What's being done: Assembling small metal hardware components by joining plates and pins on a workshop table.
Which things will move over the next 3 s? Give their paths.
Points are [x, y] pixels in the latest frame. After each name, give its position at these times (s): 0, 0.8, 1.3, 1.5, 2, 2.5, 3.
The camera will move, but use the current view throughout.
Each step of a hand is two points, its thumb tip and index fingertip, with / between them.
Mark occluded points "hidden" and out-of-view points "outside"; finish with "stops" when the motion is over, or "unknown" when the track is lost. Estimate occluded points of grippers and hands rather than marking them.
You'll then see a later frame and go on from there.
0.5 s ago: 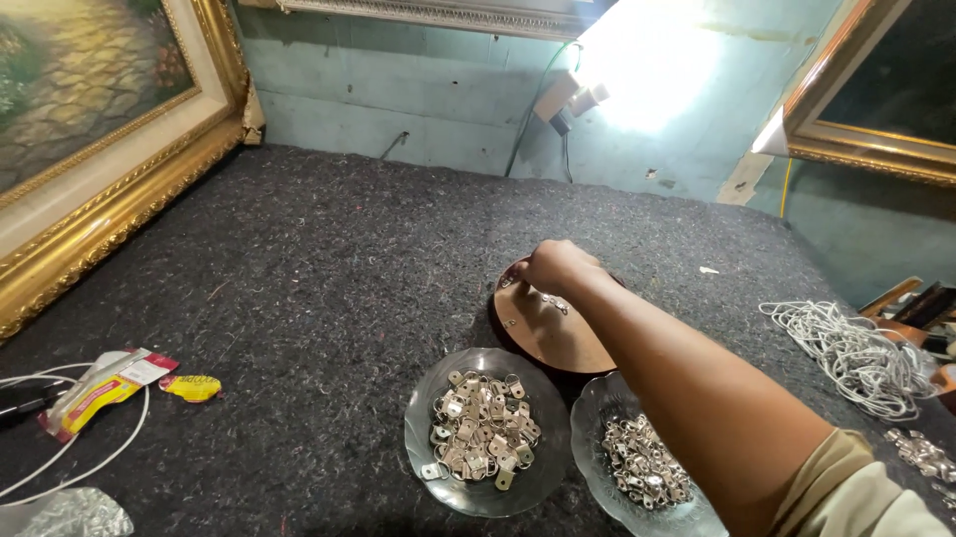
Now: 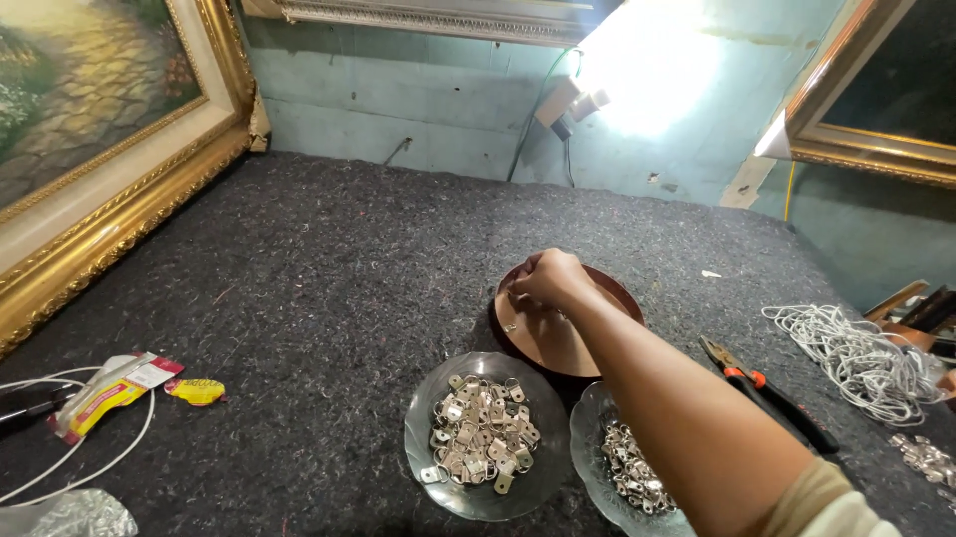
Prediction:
small silver metal plate: [508, 288] [587, 276] [549, 242] [554, 256] [570, 266] [599, 246] [590, 249]
left hand: outside [589, 282]/[580, 276] [550, 249]/[545, 246] [554, 258]/[549, 262] [572, 268]/[565, 265] [584, 251]/[594, 242] [588, 245]/[581, 253]
right hand: [511, 284]/[519, 282] [590, 284]/[600, 286] [616, 312]/[616, 304] [615, 323]/[610, 315] [612, 322]/[605, 317] [614, 259]/[609, 253] [612, 259]/[610, 250]

